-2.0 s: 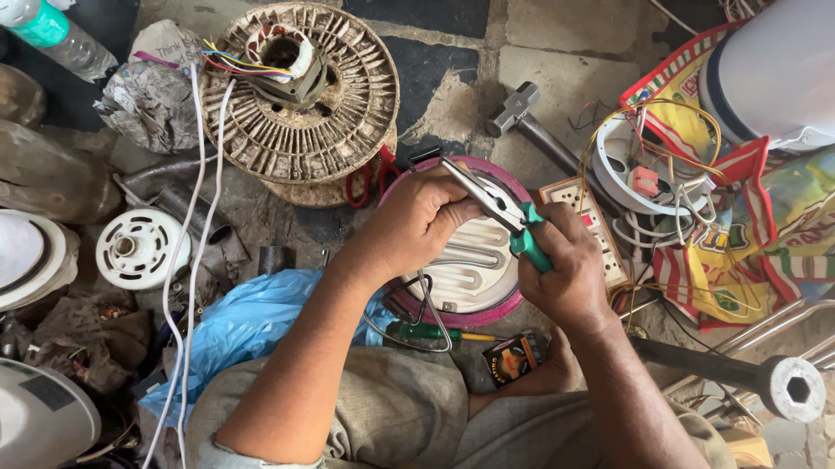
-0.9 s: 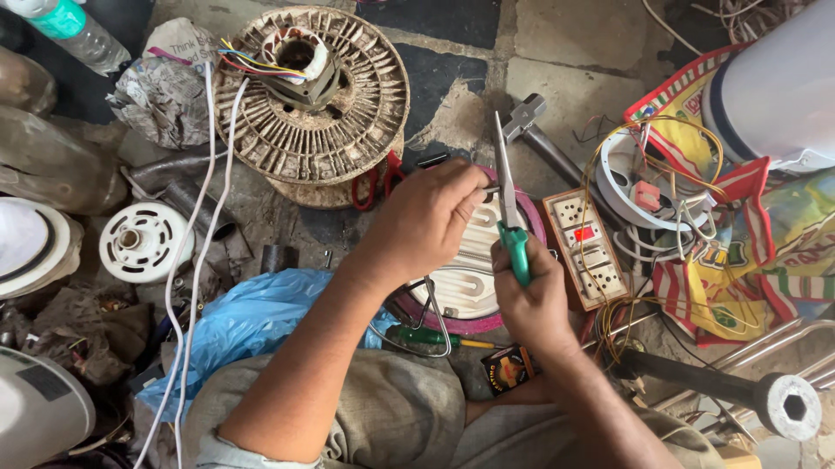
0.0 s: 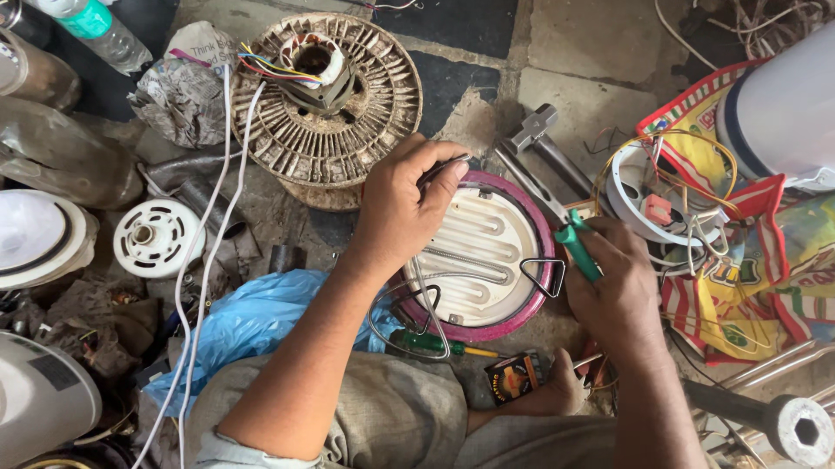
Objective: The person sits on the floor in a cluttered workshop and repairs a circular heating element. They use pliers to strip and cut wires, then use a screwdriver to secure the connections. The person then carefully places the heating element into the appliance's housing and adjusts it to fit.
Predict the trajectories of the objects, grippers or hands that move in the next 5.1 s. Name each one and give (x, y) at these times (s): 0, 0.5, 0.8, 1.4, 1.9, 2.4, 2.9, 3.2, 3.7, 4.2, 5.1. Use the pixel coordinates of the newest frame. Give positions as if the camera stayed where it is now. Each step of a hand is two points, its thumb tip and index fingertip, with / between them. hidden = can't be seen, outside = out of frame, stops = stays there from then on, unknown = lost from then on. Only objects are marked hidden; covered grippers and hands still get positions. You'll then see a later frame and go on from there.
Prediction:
green-handled long-nose pliers: (560, 219) (566, 213) (585, 215) (586, 252) (607, 272) (600, 282) (577, 298) (568, 298) (591, 296) (553, 305) (611, 296)
coiled heating element wire: (423, 289) (431, 289) (412, 295) (415, 289) (417, 303) (415, 300) (451, 297) (446, 303) (440, 307) (473, 306) (474, 305)
left hand: (460, 166)/(460, 154) (443, 164)/(455, 163) (419, 147)/(435, 151) (471, 184)/(471, 178) (499, 207)/(499, 192) (499, 207)/(501, 199) (508, 208)/(508, 198) (509, 202)/(512, 193) (514, 200)/(514, 189) (535, 210)/(540, 200) (547, 198)/(539, 181)
right hand: (579, 263)/(572, 229) (572, 252)/(562, 239) (573, 263)/(569, 255) (628, 303)/(613, 264) (652, 337)/(638, 286) (633, 344)/(620, 318) (591, 371)/(588, 366) (575, 366)/(579, 363) (609, 370)/(602, 361) (539, 369)/(551, 375) (589, 361)/(592, 345)

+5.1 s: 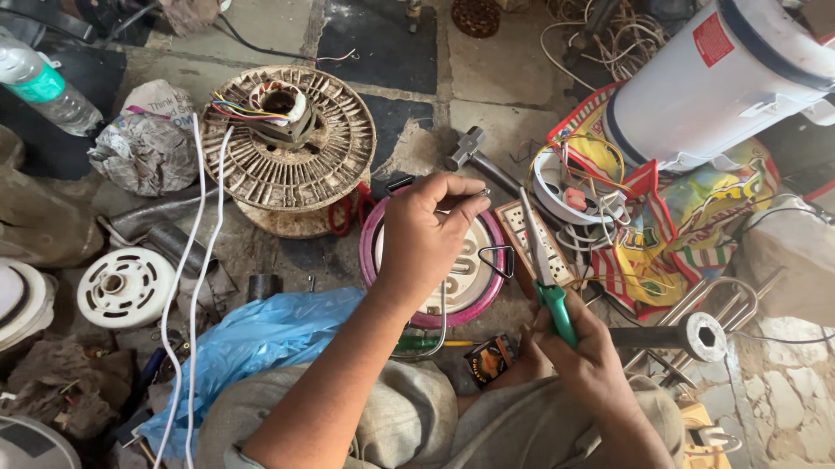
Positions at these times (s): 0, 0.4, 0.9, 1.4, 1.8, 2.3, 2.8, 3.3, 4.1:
green-handled long-nose pliers: (545, 279) (527, 292) (519, 293) (530, 301) (547, 296) (556, 294) (551, 292) (533, 294) (536, 307)
coiled heating element wire: (444, 297) (451, 289) (459, 292) (452, 293) (444, 296) (459, 298) (470, 298) (478, 294) (466, 295)
left hand: (484, 202)/(476, 189) (476, 197)/(487, 183) (477, 203)/(493, 198) (472, 215)/(486, 206) (465, 227)/(476, 219) (471, 230)/(482, 228) (473, 227)/(483, 227) (482, 225)/(487, 224) (493, 230)/(493, 227)
right hand: (539, 335)/(539, 321) (530, 350)/(517, 330) (529, 352)/(512, 330) (557, 354)/(535, 339) (588, 348)/(569, 341) (603, 353)/(570, 328) (584, 347)/(555, 320) (550, 347)/(527, 323) (548, 363)/(533, 342)

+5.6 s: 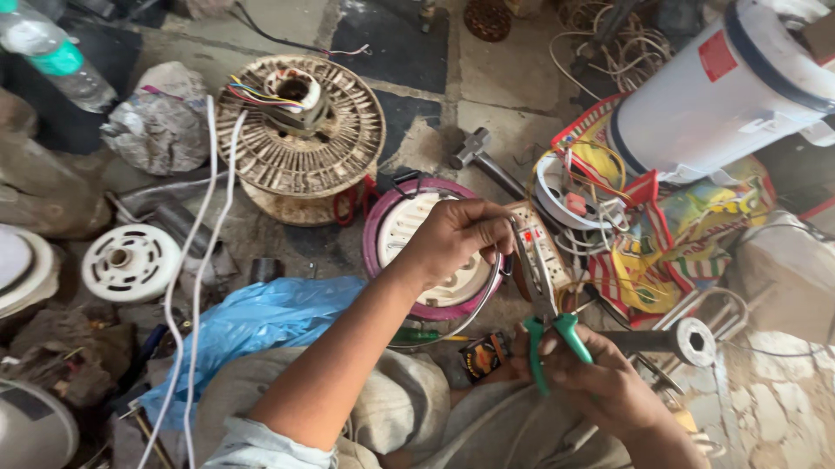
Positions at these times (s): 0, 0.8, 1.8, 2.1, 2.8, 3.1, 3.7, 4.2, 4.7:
green-handled long-nose pliers: (548, 310) (474, 444) stops
coiled heating element wire: (488, 293) hidden (452, 279) (510, 297) (508, 290) (506, 293) (495, 297) stops
left hand: (507, 227)/(518, 226) (542, 285)/(542, 275) (533, 241)/(535, 239) (500, 224)/(514, 216) (498, 229)/(512, 219) (504, 233)/(516, 223) (514, 243)/(518, 230) (511, 241)/(515, 222) (507, 235)/(499, 228)
right hand: (568, 380)/(551, 356) (338, 261)/(323, 250) (500, 180)/(500, 166) (554, 233)/(564, 224) (528, 233)/(536, 228) (529, 234)/(536, 230) (534, 219)/(529, 246) (528, 232)/(529, 208) (516, 237)/(516, 212)

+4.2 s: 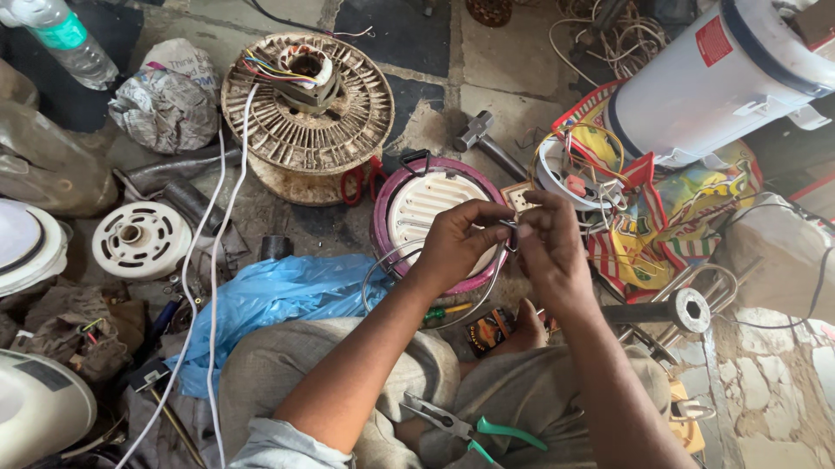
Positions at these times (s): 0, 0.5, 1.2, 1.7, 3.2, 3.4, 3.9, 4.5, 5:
green-handled long-nose pliers: (470, 430) (470, 430) (470, 430) (470, 430) (470, 430) (470, 430) (470, 445) (460, 447) (510, 386)
coiled heating element wire: (489, 287) (489, 292) (477, 306) (464, 317) (469, 309) (468, 316) (474, 276) (483, 266) (481, 268)
left hand: (506, 234)/(510, 215) (502, 228)/(495, 221) (472, 210)/(487, 230) (468, 189)/(487, 224) (483, 212)/(497, 219) (482, 213)/(485, 208) (436, 189)/(442, 183) (442, 197)/(451, 184) (456, 209)/(458, 197)
right hand: (525, 225)/(525, 201) (512, 229)/(511, 205) (501, 231)/(503, 220) (496, 233)/(500, 222) (498, 221)/(496, 206) (498, 223)/(497, 204) (485, 457)/(478, 424) outside/(496, 463) (525, 446)/(514, 422)

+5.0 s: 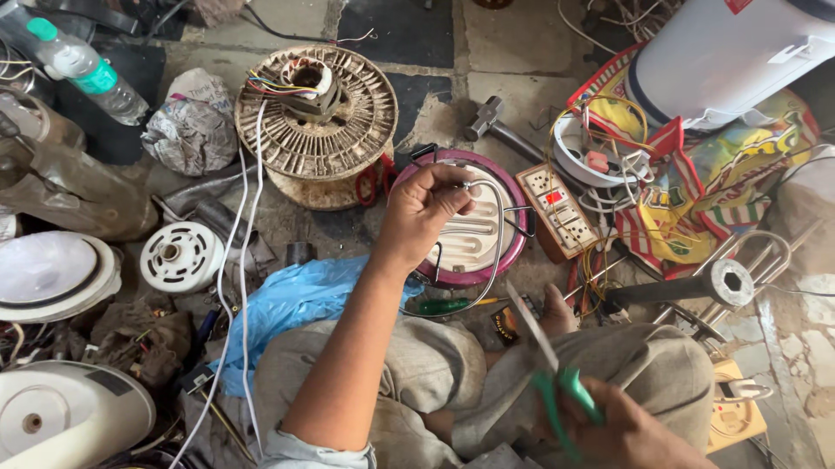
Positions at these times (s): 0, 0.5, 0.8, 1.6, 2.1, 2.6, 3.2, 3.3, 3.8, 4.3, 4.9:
green-handled long-nose pliers: (551, 367) (518, 282) (512, 276) (513, 274) (497, 394) (475, 400) stops
coiled heating element wire: (498, 250) (504, 251) (503, 254) (511, 252) (524, 267) (545, 283) (520, 255) (522, 252) (521, 229) stops
small yellow screwdriver: hidden hidden hidden hidden hidden hidden (567, 360) (578, 280) (526, 257) (530, 260) (510, 262)
left hand: (466, 194)/(468, 182) (470, 197)/(470, 185) (468, 195)/(468, 184) (471, 202)/(471, 190) (468, 195)/(475, 183) (488, 211)/(497, 198) (472, 205)/(479, 190) (475, 206)/(480, 189) (476, 210)/(483, 195) (478, 214)/(483, 198) (488, 226)/(495, 218)
right hand: (567, 427)/(555, 403) (523, 344)/(507, 320) (512, 329)/(505, 315) (525, 335)/(507, 316) (536, 440)/(519, 418) outside (580, 380)/(558, 346) (573, 284)/(574, 261) (530, 269)/(526, 240) (532, 271)/(525, 241) (521, 274)/(511, 243)

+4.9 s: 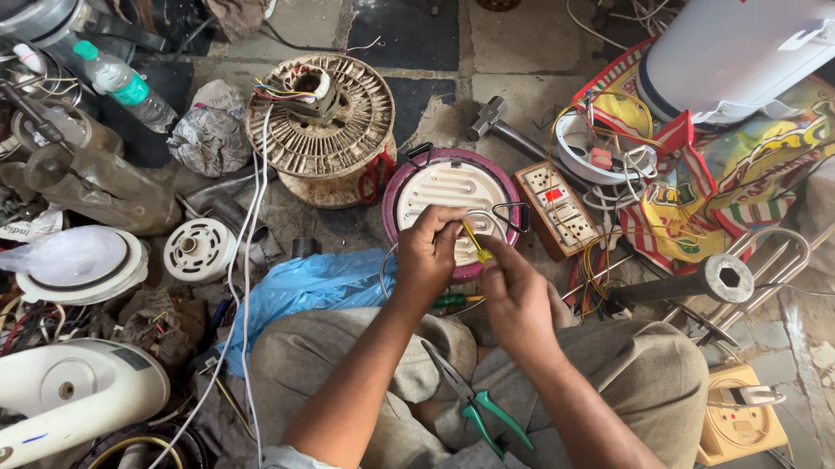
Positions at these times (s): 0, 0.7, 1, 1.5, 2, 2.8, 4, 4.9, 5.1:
coiled heating element wire: (492, 227) (482, 238) (479, 238) (467, 232) (459, 240) (459, 214) (464, 219) (444, 221) (444, 222)
small yellow screwdriver: (484, 255) (466, 271) (460, 259) (505, 229) (504, 233) (566, 276) (622, 210) (516, 264) (489, 277)
left hand: (460, 220)/(464, 211) (467, 247)/(472, 226) (460, 245)/(458, 223) (465, 231)/(465, 220) (458, 236)/(466, 231) (339, 182)/(335, 179) (399, 211)/(397, 207) (401, 216)/(403, 211) (399, 216)/(402, 213)
right hand: (494, 266)/(486, 237) (467, 276)/(459, 265) (466, 261)/(458, 257) (478, 239)/(487, 211) (479, 233)/(481, 224) (558, 298)/(567, 293) (605, 217)/(622, 214) (477, 322)/(465, 312) (473, 340)/(462, 330)

